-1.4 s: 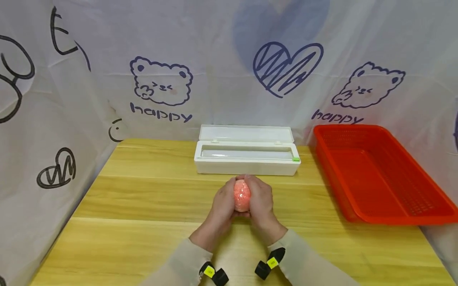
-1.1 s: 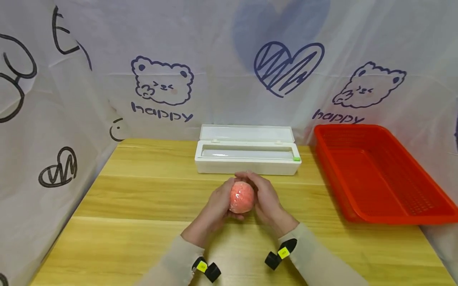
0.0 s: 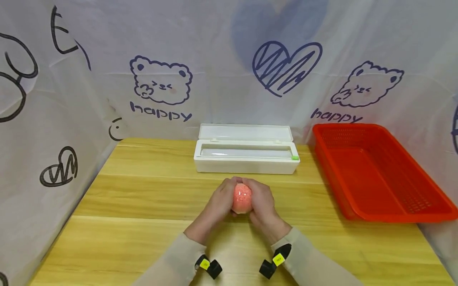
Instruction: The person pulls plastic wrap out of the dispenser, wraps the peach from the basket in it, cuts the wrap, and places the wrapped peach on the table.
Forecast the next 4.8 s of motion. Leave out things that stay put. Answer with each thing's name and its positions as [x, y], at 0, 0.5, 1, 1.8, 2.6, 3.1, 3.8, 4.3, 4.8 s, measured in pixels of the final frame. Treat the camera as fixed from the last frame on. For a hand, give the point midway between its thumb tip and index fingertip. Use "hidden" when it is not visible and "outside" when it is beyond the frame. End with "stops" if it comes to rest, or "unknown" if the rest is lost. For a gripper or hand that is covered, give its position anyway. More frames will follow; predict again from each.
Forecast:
plastic-wrapped pink peach: [242, 198] [245, 193] [244, 198] [244, 197] [241, 198] [239, 196] [238, 187] [239, 193] [240, 194]
right hand: [238, 176] [242, 169] [241, 177] [240, 174] [234, 177] [235, 176] [247, 163] [236, 174] [237, 172]

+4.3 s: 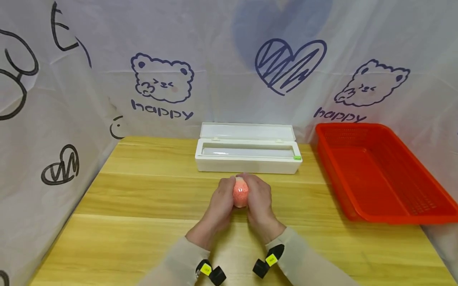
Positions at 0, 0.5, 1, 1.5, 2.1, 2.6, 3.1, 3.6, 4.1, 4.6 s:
left hand: [234, 176] [235, 174] [236, 177] [238, 179] [243, 180] [239, 179] [238, 175] [233, 175] [244, 181] [235, 172]
right hand: [238, 173] [239, 172] [239, 172] [237, 180] [240, 176] [241, 167] [237, 172] [247, 168] [238, 174] [243, 165]

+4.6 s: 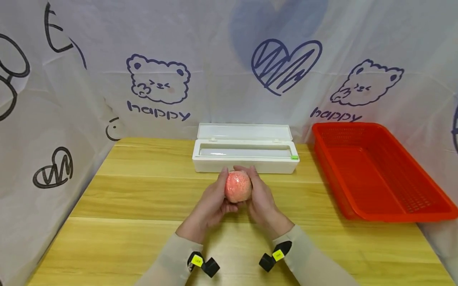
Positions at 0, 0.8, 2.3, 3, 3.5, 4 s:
plastic-wrapped pink peach: [238, 187] [238, 178] [237, 191] [245, 194] [243, 196] [243, 197]
left hand: [233, 172] [230, 164] [226, 171] [222, 182] [238, 189] [237, 191]
right hand: [241, 165] [247, 159] [233, 183] [241, 190] stops

